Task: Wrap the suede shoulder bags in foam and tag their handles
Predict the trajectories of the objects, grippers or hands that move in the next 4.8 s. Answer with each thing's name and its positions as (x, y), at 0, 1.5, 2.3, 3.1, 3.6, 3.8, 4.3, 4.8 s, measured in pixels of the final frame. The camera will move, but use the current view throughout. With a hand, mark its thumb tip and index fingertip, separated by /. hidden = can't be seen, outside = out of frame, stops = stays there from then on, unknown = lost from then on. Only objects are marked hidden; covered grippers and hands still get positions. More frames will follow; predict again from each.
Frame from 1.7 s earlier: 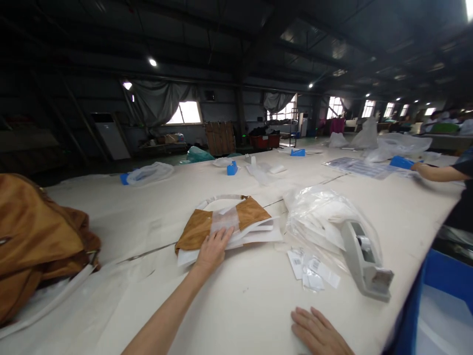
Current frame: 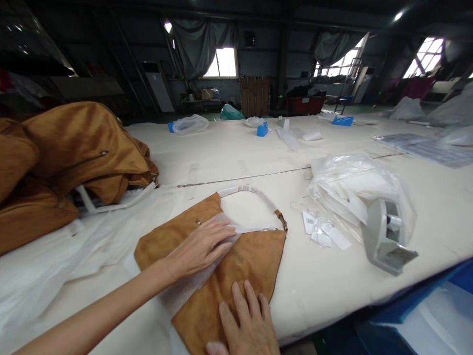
tan suede shoulder bag with foam band: (207, 271) (204, 281) (207, 259) (190, 261) (186, 269) stops
white barcode hang tag with string: (338, 237) (338, 237) (338, 237) (338, 237) (338, 237) (338, 237) (321, 236) (321, 232)
left hand: (227, 244)/(236, 235) (270, 219)/(272, 227) (284, 225)/(284, 227) (285, 228)/(288, 227) (284, 228)/(289, 228) (284, 228)/(289, 228) (282, 224)/(287, 221) (284, 226)/(289, 223)
right hand: (207, 351)/(216, 304) (291, 272)/(284, 276) (319, 252)/(313, 253) (339, 222)/(342, 228) (334, 224)/(331, 222) (333, 227)/(329, 222) (314, 237)/(314, 232) (324, 223)/(326, 227)

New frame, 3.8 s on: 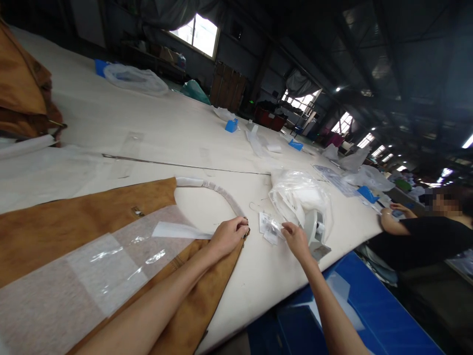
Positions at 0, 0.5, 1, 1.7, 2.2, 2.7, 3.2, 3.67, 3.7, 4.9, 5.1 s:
tan suede shoulder bag with foam band: (118, 273) (118, 270) (118, 271) (123, 267) (128, 262) (152, 256) stops
white barcode hang tag with string: (279, 233) (274, 237) (277, 233) (260, 244) (246, 242) (259, 234) (249, 239) (261, 224) (262, 224) (272, 262) (268, 253)
left hand: (246, 228)/(250, 229) (244, 224)/(249, 222) (247, 226)/(251, 223) (255, 228)/(256, 232) (249, 217)/(250, 217) (245, 218)/(244, 214) (248, 220)/(257, 208) (239, 206)/(256, 199) (239, 206)/(256, 200) (260, 217)/(263, 209) (268, 215)/(265, 208)
right hand: (283, 230)/(280, 226) (267, 239)/(268, 234) (280, 226)/(280, 230) (258, 226)/(257, 227) (247, 246)/(244, 232) (250, 241)/(248, 227) (254, 242)/(252, 215) (244, 246)/(255, 210) (243, 247)/(254, 210) (263, 257)/(242, 234) (263, 257)/(257, 247)

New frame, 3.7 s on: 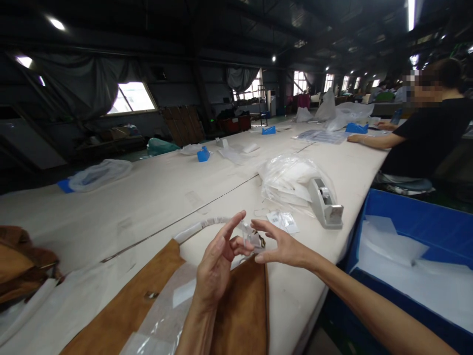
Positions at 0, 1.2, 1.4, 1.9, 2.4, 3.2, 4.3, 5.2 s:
white barcode hang tag with string: (250, 240) (271, 272) (264, 265) (289, 261) (293, 263) (248, 277) (250, 262) (249, 243)
left hand: (223, 236)/(239, 218) (239, 238)/(243, 227) (247, 231)/(245, 224) (252, 238)/(257, 225) (241, 251)/(260, 231) (245, 212)/(247, 190) (225, 203)/(235, 185) (251, 212)/(254, 188)
right hand: (256, 264)/(251, 222) (271, 265)/(245, 255) (271, 266)/(265, 257) (276, 246)/(280, 240) (283, 245)/(287, 242) (277, 261)/(271, 242) (254, 243)/(255, 246) (240, 279)/(239, 226)

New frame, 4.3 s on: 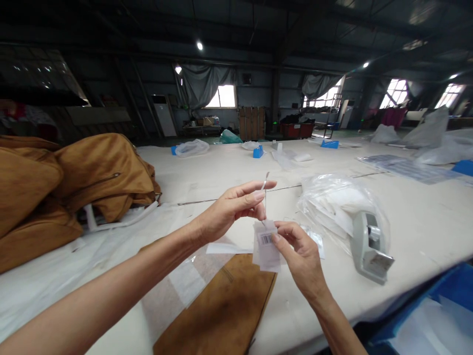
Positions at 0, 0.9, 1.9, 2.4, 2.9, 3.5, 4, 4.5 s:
tan suede shoulder bag with foam band: (194, 291) (194, 291) (194, 291) (194, 291) (194, 291) (194, 291) (194, 291) (194, 276)
white barcode hang tag with string: (267, 246) (272, 231) (284, 262) (292, 273) (298, 281) (298, 289) (290, 298) (349, 323)
left hand: (264, 195)/(276, 185) (280, 209)/(290, 193) (264, 226)/(272, 205) (262, 240)/(256, 244) (263, 255)/(255, 255) (273, 238)/(263, 239) (292, 246)/(289, 233) (286, 252)/(283, 247)
right hand: (275, 236)/(275, 240) (255, 256)/(268, 219) (280, 261)/(274, 259) (290, 273)/(284, 276) (295, 281)/(291, 284) (295, 287)/(292, 298) (291, 268)/(287, 273) (313, 258)/(311, 269)

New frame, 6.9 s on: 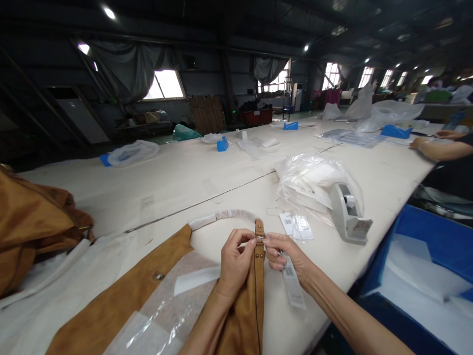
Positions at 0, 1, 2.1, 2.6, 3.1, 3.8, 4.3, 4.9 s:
white barcode hang tag with string: (293, 283) (298, 279) (280, 247) (281, 229) (269, 243) (264, 244) (269, 249) (264, 245)
left hand: (257, 240)/(253, 240) (257, 237)/(257, 242) (256, 235)/(252, 237) (257, 235)/(251, 227) (267, 240)/(258, 223) (266, 244)/(269, 227) (267, 244)/(262, 219) (257, 237)/(246, 218)
right hand: (264, 242)/(268, 244) (274, 240)/(269, 247) (274, 246)/(268, 241) (275, 230)/(270, 229) unknown

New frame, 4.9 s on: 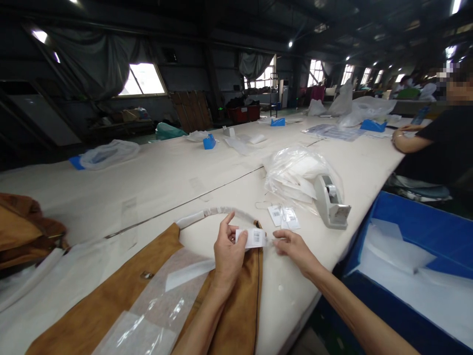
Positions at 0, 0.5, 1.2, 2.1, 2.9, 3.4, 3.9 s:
tan suede shoulder bag with foam band: (146, 316) (146, 316) (150, 326) (160, 335) (146, 324) (176, 286) (172, 284)
white barcode hang tag with string: (252, 238) (281, 236) (311, 243) (282, 265) (275, 299) (267, 288) (267, 288)
left hand: (245, 230)/(234, 214) (248, 232)/(243, 219) (254, 243)/(254, 236) (123, 295)/(121, 290) (277, 238)/(268, 242) (260, 239)/(263, 245) (261, 234)/(261, 243)
right hand: (275, 243)/(276, 235) (277, 241)/(274, 225) (302, 238)/(304, 237) (262, 299)/(263, 299) (277, 267)/(276, 268) (289, 245)/(287, 244) (306, 189)/(300, 181)

